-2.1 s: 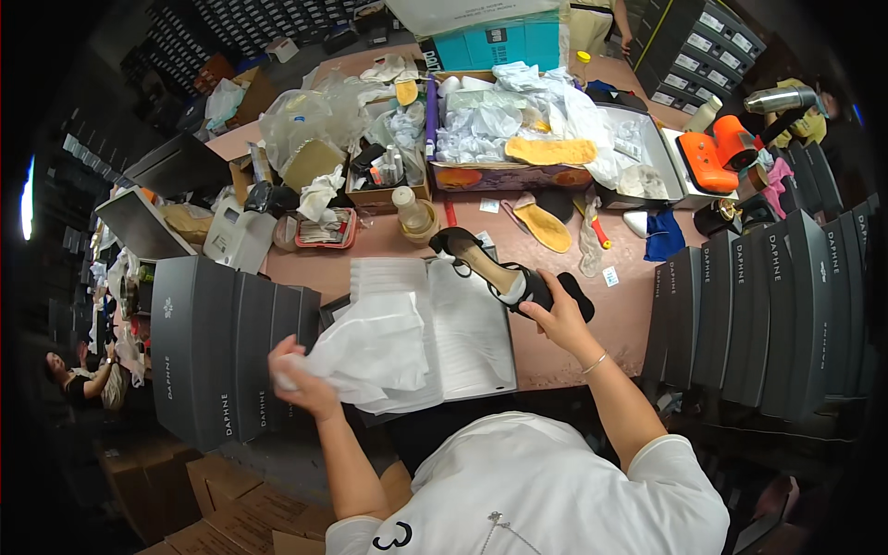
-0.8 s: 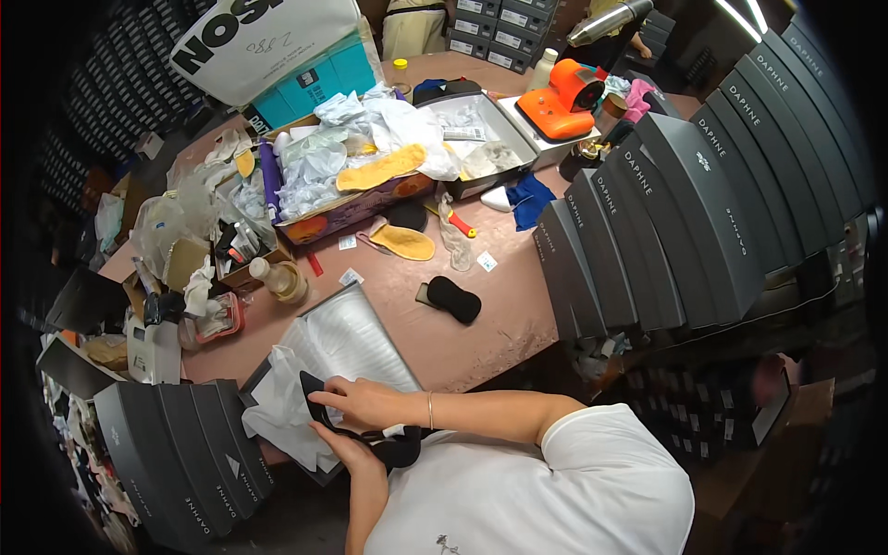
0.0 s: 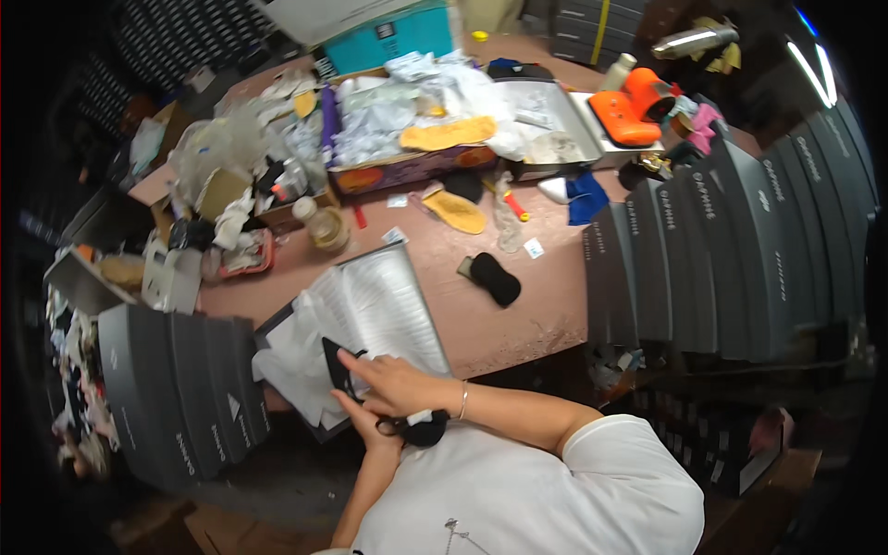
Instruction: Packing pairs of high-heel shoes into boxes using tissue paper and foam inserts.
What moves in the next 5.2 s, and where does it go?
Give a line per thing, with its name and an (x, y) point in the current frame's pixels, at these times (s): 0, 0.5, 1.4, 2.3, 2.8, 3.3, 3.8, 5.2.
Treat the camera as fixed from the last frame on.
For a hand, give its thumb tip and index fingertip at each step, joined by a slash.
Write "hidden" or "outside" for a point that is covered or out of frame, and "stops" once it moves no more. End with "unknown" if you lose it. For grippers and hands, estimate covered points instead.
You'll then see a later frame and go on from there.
white foam toe insert: hidden hidden (340, 376) (370, 313) (370, 313) (370, 313) (363, 307) (357, 378)
white paper stuffing wad: hidden (360, 384) (361, 284) (361, 284) (361, 284) (361, 284) (361, 284) (367, 287)
left hand: (329, 391)/(374, 372) (337, 389)/(374, 370) (315, 383)/(355, 370) (320, 387)/(349, 368) (314, 354)/(324, 348) (322, 351)/(333, 347) (319, 376)/(344, 357) (358, 378)/(383, 376)
right hand: (370, 405)/(344, 351) (374, 407)/(345, 352) (386, 375)/(374, 367) (322, 388)/(348, 390) (342, 420)/(332, 396) (337, 415)/(334, 379) (370, 324)/(372, 314) (375, 310)/(372, 298)

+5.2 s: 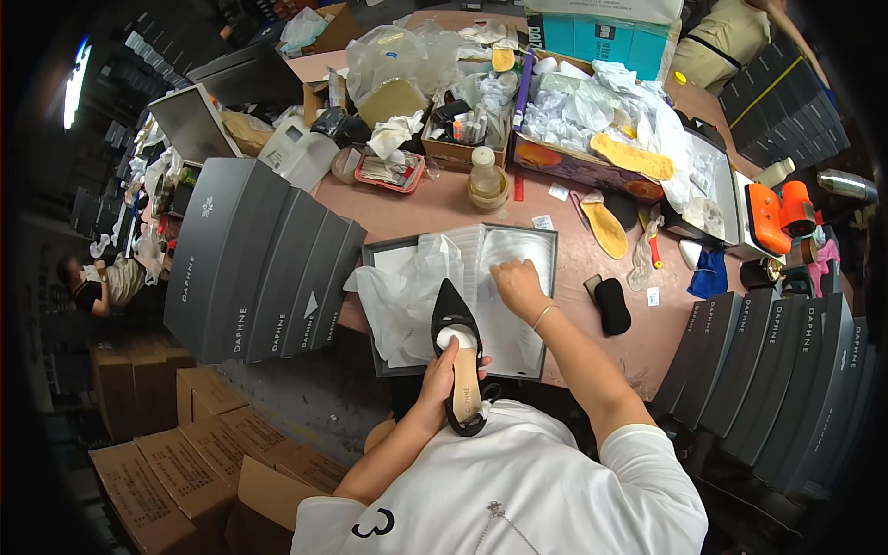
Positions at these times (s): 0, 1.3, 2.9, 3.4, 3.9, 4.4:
black high-heel shoe: (459, 361) (465, 364) (419, 283) stops
white tissue paper: hidden hidden (504, 317) (493, 307) (524, 322) (569, 318)
ribbed white foam sheet: (499, 298) (499, 298) (572, 275) (620, 331) stops
white paper stuffing wad: (501, 258) (459, 343) (414, 271) hidden hidden hidden
left hand: (454, 338)/(476, 345) (439, 340)/(475, 344) (473, 318)/(478, 310) (428, 277)/(444, 272) (445, 244)/(446, 238) (499, 297)/(503, 279)
right hand: (496, 282)/(498, 270) (463, 354)/(477, 343) (504, 276)/(511, 247) (486, 328)/(495, 286) (532, 291)/(523, 289) (566, 274)/(547, 282)

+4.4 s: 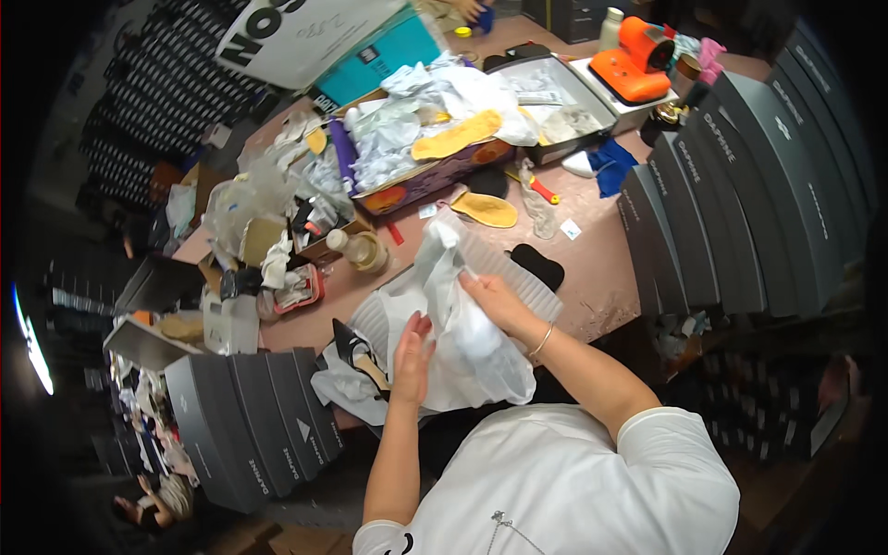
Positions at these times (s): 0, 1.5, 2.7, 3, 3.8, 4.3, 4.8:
black high-heel shoe: hidden (435, 342) (452, 339) (429, 390) (441, 389) (415, 387) (429, 397)
white tissue paper: (469, 319) (393, 313) (429, 320) stops
white paper stuffing wad: hidden hidden (481, 320) (466, 336) (428, 377) (438, 334) (439, 336)
left hand: (420, 335)/(421, 316) (412, 307)/(412, 293) (400, 346)/(410, 338) (388, 352)/(434, 346) (393, 379)/(433, 360) (377, 385)/(416, 369) (382, 393)/(424, 376)
right hand: (458, 279)/(450, 296) (423, 358)/(418, 318) (490, 328)/(467, 294) (424, 343)/(400, 325) (437, 388)/(403, 352) (432, 352)/(417, 330) (418, 380)/(420, 373)

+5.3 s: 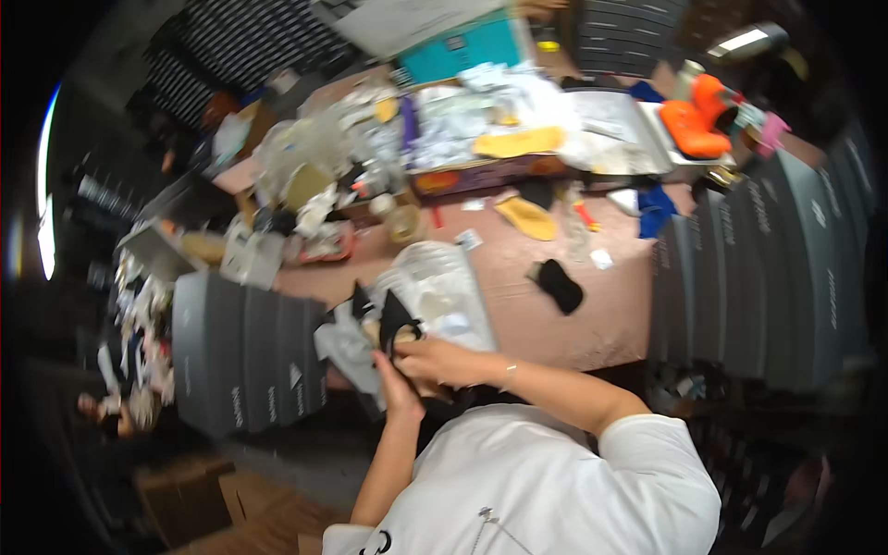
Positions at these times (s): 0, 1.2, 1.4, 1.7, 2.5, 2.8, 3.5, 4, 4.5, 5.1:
black high-heel shoe: (402, 340) (511, 428) (546, 469) (555, 507) (523, 516) (478, 482) (423, 405) (442, 388) (403, 380) (400, 384)
white foam toe insert: (434, 305) hidden hidden hidden hidden hidden (435, 303) (431, 368) (399, 362) hidden
white paper stuffing wad: (452, 325) (452, 325) (452, 325) (452, 325) (452, 325) (452, 325) (452, 325) (452, 325) (446, 295) (406, 362)
left hand: (372, 353)/(410, 340) (520, 382)/(540, 387) (552, 438)/(565, 441) (567, 480)/(579, 482) (509, 484)/(527, 471) (444, 436)/(473, 438) (409, 401)/(429, 390) (410, 380)/(436, 369) (390, 368)/(412, 366) (388, 367)/(405, 364)
right hand: (410, 358)/(415, 344) (496, 426)/(507, 410) (519, 495)/(526, 462) (543, 506)/(541, 485) (512, 537)/(511, 513) (449, 491)/(463, 471) (444, 314)/(446, 296) (441, 390)/(439, 384) (449, 306)/(446, 300) (416, 374)/(407, 360)

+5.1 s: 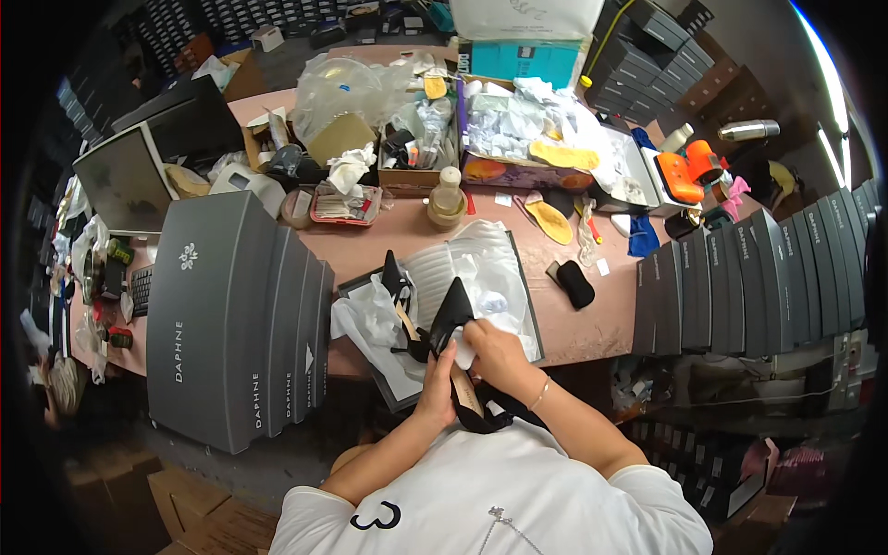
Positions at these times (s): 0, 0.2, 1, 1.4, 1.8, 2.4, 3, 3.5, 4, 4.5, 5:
black high-heel shoe: (402, 308) (402, 308) (402, 308) (402, 308) (402, 308) (399, 310) (408, 255) (450, 334) (464, 322) (495, 298) (473, 325)
black high-heel shoe: (458, 361) (469, 371) (465, 343) (474, 347) (476, 364) (474, 337) (514, 287) (486, 342) (489, 319) stops
white paper stuffing wad: (468, 337) (468, 331) (471, 308) (481, 318) (485, 330) hidden hidden hidden hidden hidden hidden
black sponge pad: (574, 284) (574, 284) (574, 284) (574, 284) (574, 284) (574, 284) (574, 284) (574, 284) (567, 278) (564, 205) (520, 262)
left hand: (449, 342)/(459, 341) (470, 351)/(472, 349) (454, 316)/(479, 329) (458, 323)/(488, 337) (465, 337)/(493, 352) (404, 341)/(415, 327) (421, 285)/(419, 276) (453, 323)/(466, 320) (480, 318)/(474, 310) (507, 294)/(506, 294) (498, 331)/(495, 324)
right hand: (473, 351)/(469, 335) (471, 321)/(459, 287) (477, 332)/(475, 316) (488, 346)/(485, 333) (481, 340)/(492, 287) (486, 317)/(480, 295) (514, 306)/(507, 291) (508, 327)/(489, 325) (558, 297)/(572, 269) (565, 217)/(570, 201) (526, 300)/(516, 277)

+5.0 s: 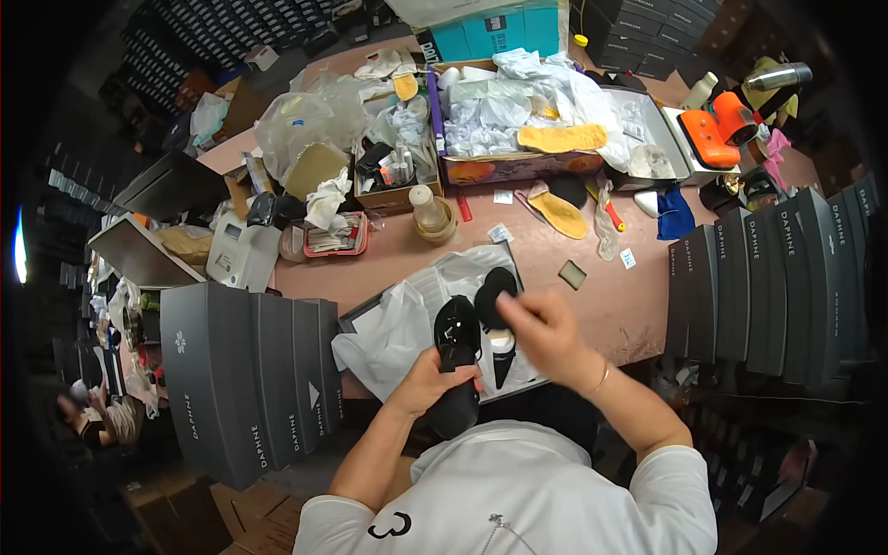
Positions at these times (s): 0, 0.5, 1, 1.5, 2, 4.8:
black high-heel shoe: (455, 364) (432, 373) (393, 352) stops
black high-heel shoe: (501, 350) (501, 350) (501, 350) (473, 324) (460, 300) (621, 335)
white tissue paper: (465, 275) (465, 275) (465, 275) (465, 275) (465, 275) (518, 183)
black sponge pad: (495, 297) (455, 324) (561, 309) (572, 190) (481, 299) (617, 261)
left hand: (478, 373)/(477, 363) (444, 396)/(445, 380) (475, 351)/(469, 329) (491, 321)/(471, 308) (483, 333)/(471, 326) (536, 273)/(512, 276)
right hand: (507, 338)/(490, 317) (481, 360)/(455, 349) (563, 311)/(565, 293) (579, 212)/(582, 193) (515, 309)/(483, 287) (654, 392)/(607, 340)

